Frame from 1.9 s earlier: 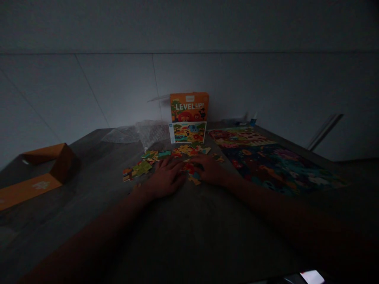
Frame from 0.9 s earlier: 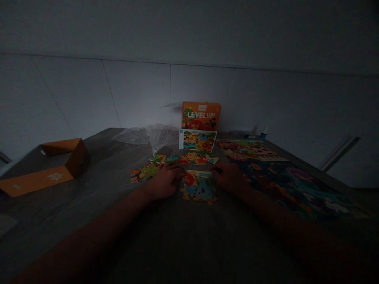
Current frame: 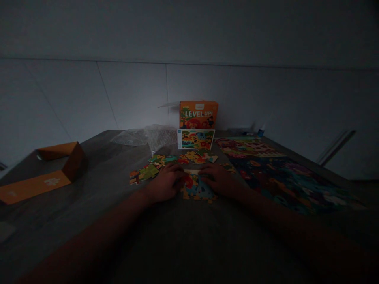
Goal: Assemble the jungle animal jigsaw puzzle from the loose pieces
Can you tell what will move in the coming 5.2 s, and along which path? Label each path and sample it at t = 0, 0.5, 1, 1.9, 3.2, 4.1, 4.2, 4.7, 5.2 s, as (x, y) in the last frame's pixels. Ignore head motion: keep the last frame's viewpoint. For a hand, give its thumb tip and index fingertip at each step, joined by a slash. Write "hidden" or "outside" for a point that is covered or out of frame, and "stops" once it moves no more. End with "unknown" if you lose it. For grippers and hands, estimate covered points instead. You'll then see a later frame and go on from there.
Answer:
left hand: (184, 181)/(189, 179) (187, 185)/(189, 176) (191, 195)/(194, 180) unknown
right hand: (203, 178)/(198, 175) (197, 188)/(194, 176) (196, 186)/(193, 178) (198, 186)/(195, 175) (204, 182)/(197, 174) (221, 168)/(220, 168) (219, 169)/(218, 168) (215, 172)/(219, 168) (216, 172)/(220, 162)

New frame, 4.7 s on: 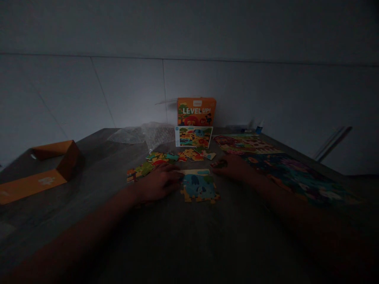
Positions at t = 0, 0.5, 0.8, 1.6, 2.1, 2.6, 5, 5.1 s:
brown and green puzzle piece: (219, 163) (220, 163) (217, 163) (206, 169) (215, 166) stops
left hand: (180, 185)/(186, 180) (178, 185)/(186, 181) (177, 186)/(187, 183) (176, 187)/(187, 184) (175, 190)/(186, 186) (162, 166)/(154, 155) unknown
right hand: (213, 170)/(217, 166) (214, 170)/(218, 160) (212, 170)/(214, 157) (209, 164)/(207, 160) (219, 160)/(216, 160) (213, 168)/(209, 168) stops

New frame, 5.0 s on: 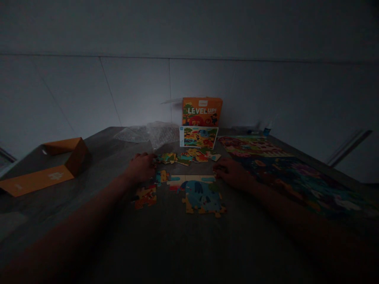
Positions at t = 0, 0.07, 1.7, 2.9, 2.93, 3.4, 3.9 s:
green leafy puzzle piece: hidden hidden (146, 165) (155, 161) stops
right hand: (217, 170)/(213, 170) (217, 170)/(213, 170) (217, 170)/(213, 169) (207, 180)/(204, 175) (207, 180)/(204, 175) (205, 178)/(202, 173) (203, 173)/(202, 164)

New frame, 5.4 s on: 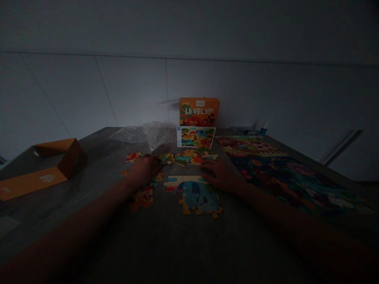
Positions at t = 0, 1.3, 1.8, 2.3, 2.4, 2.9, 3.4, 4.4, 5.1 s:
green leafy puzzle piece: hidden hidden hidden hidden hidden (149, 162) (145, 163) (139, 166) (139, 166)
left hand: (160, 165)/(160, 162) (149, 165)/(149, 161) unknown
right hand: (202, 174)/(200, 168) (203, 174)/(200, 169) (203, 174)/(199, 169) (202, 173)/(199, 169) (202, 173)/(199, 169) (202, 174)/(199, 169) (202, 174)/(199, 169) (210, 167)/(215, 162) (218, 178)/(219, 172)

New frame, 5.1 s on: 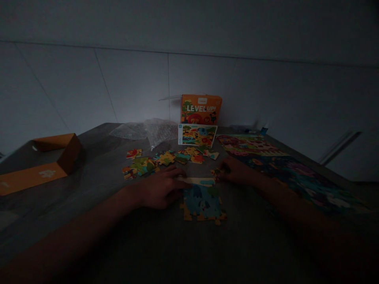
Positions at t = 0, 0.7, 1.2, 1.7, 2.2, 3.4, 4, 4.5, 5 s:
cream puzzle piece with green patch: (213, 155) (213, 155) (213, 153) (212, 151) (183, 156) (180, 154) (190, 157) (199, 163) (202, 173)
left hand: (179, 194)/(195, 189) (181, 194)/(199, 182) (179, 171)/(183, 156) (161, 161)/(156, 159) (179, 181)/(189, 164) (173, 163)/(175, 151) (182, 191)/(186, 158) (181, 199)/(197, 183) (181, 196)/(193, 186)
right hand: (218, 176)/(220, 171) (218, 173)/(219, 168) (202, 147)/(202, 146) (208, 154)/(210, 145) (190, 154)/(186, 147) (206, 156)/(208, 153) (191, 157)/(196, 163) (199, 158)/(203, 162) (204, 168)/(207, 171)

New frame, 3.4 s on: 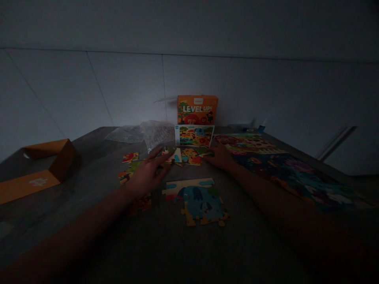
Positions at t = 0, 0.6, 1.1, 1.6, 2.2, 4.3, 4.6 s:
cream puzzle piece with green patch: (176, 156) (187, 159) (196, 164) (199, 175) (181, 158) hidden hidden
left hand: (170, 166)/(172, 153) (180, 194)/(183, 160) (179, 203)/(195, 186) (179, 199)/(191, 188) (174, 169)/(180, 164) (181, 189)/(190, 180) (180, 199)/(195, 195)
right hand: (204, 157)/(206, 153) (188, 159)/(194, 164) (196, 159)/(201, 164) (202, 170)/(205, 172) (192, 155)/(194, 158) (198, 161)/(202, 156) (200, 160)/(200, 151)

